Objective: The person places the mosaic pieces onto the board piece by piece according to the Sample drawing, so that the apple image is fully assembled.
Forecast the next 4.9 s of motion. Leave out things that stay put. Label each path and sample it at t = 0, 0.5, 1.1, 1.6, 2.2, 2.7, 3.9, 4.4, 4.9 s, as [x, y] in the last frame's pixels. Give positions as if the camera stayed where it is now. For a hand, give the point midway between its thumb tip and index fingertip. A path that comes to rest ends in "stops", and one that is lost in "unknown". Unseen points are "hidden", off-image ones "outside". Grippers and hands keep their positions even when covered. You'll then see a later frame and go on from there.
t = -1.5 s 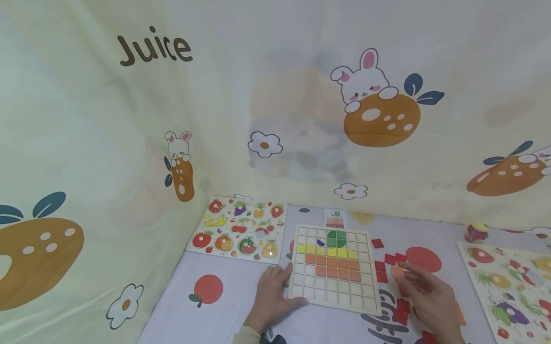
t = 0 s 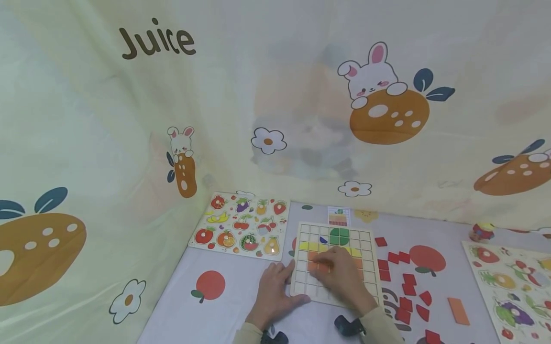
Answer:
orange square mosaic tile: [455, 304] [455, 304] hidden hidden hidden [440, 285] [321, 248] [305, 256] [303, 255]
right hand: [319, 262] [320, 262] [407, 267] [451, 298] [450, 295] [442, 274] [329, 246] [312, 253] [312, 252]

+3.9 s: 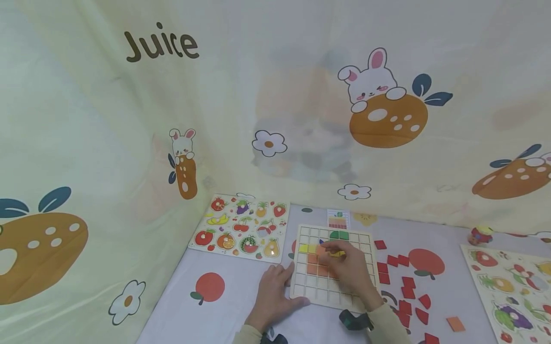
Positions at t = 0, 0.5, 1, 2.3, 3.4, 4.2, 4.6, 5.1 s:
orange square mosaic tile: [320, 250] [305, 258] stops
orange square mosaic tile: [455, 324] [455, 324] [455, 324] hidden hidden [417, 285] [395, 277] [355, 258]
right hand: [328, 248] [311, 255] [311, 254] [446, 302] [455, 316] [420, 273] [403, 264] [361, 253]

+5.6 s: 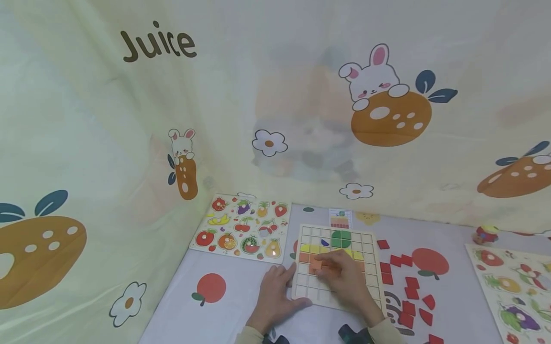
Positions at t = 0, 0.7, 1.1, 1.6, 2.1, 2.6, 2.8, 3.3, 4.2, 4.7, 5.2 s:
orange square mosaic tile: [316, 265] [304, 268] stops
red square mosaic tile: [383, 245] [383, 245] [383, 245] [383, 245] [383, 246] [384, 247] [383, 247] [359, 251] [309, 278] [303, 281] [302, 279]
right hand: [323, 261] [310, 265] [312, 265] [317, 260] [388, 241] [392, 247] [391, 244] [364, 247] [315, 276] stops

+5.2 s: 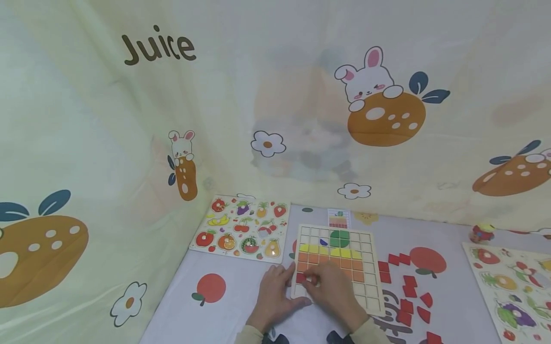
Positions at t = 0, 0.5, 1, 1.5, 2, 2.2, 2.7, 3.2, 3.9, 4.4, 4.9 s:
red square mosaic tile: [383, 267] [383, 267] [383, 267] [384, 267] [386, 268] [388, 263] [358, 262] [319, 274] [312, 280] stops
right hand: [309, 275] [309, 274] [376, 252] [385, 263] [391, 264] [389, 259] [365, 257] [326, 270] [320, 278] [320, 277] [384, 253]

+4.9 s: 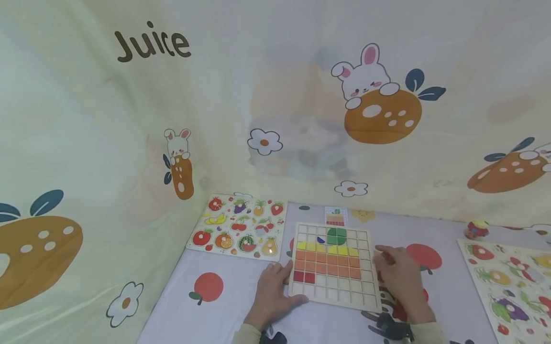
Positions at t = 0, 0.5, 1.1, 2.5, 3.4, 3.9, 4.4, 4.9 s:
red square mosaic tile: [390, 256] [389, 257] [382, 251] [321, 278] stops
red square mosaic tile: [383, 277] [383, 277] [383, 277] [383, 277] [383, 277] [384, 278] [386, 277] [374, 267]
right hand: [381, 250] [400, 256] [388, 244] [328, 276] [361, 263] [383, 276] [387, 272] [375, 261]

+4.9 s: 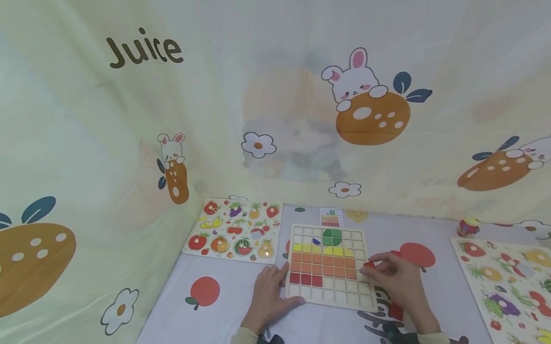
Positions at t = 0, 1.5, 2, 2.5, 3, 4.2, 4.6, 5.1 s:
red square mosaic tile: [368, 267] [330, 282] stops
red square mosaic tile: [396, 254] [396, 254] [396, 254] [396, 254] [396, 254] [383, 256] [347, 273] [342, 283]
right hand: [370, 261] [337, 279] [335, 277] [342, 270] [408, 254] [387, 250] [355, 270] [348, 279]

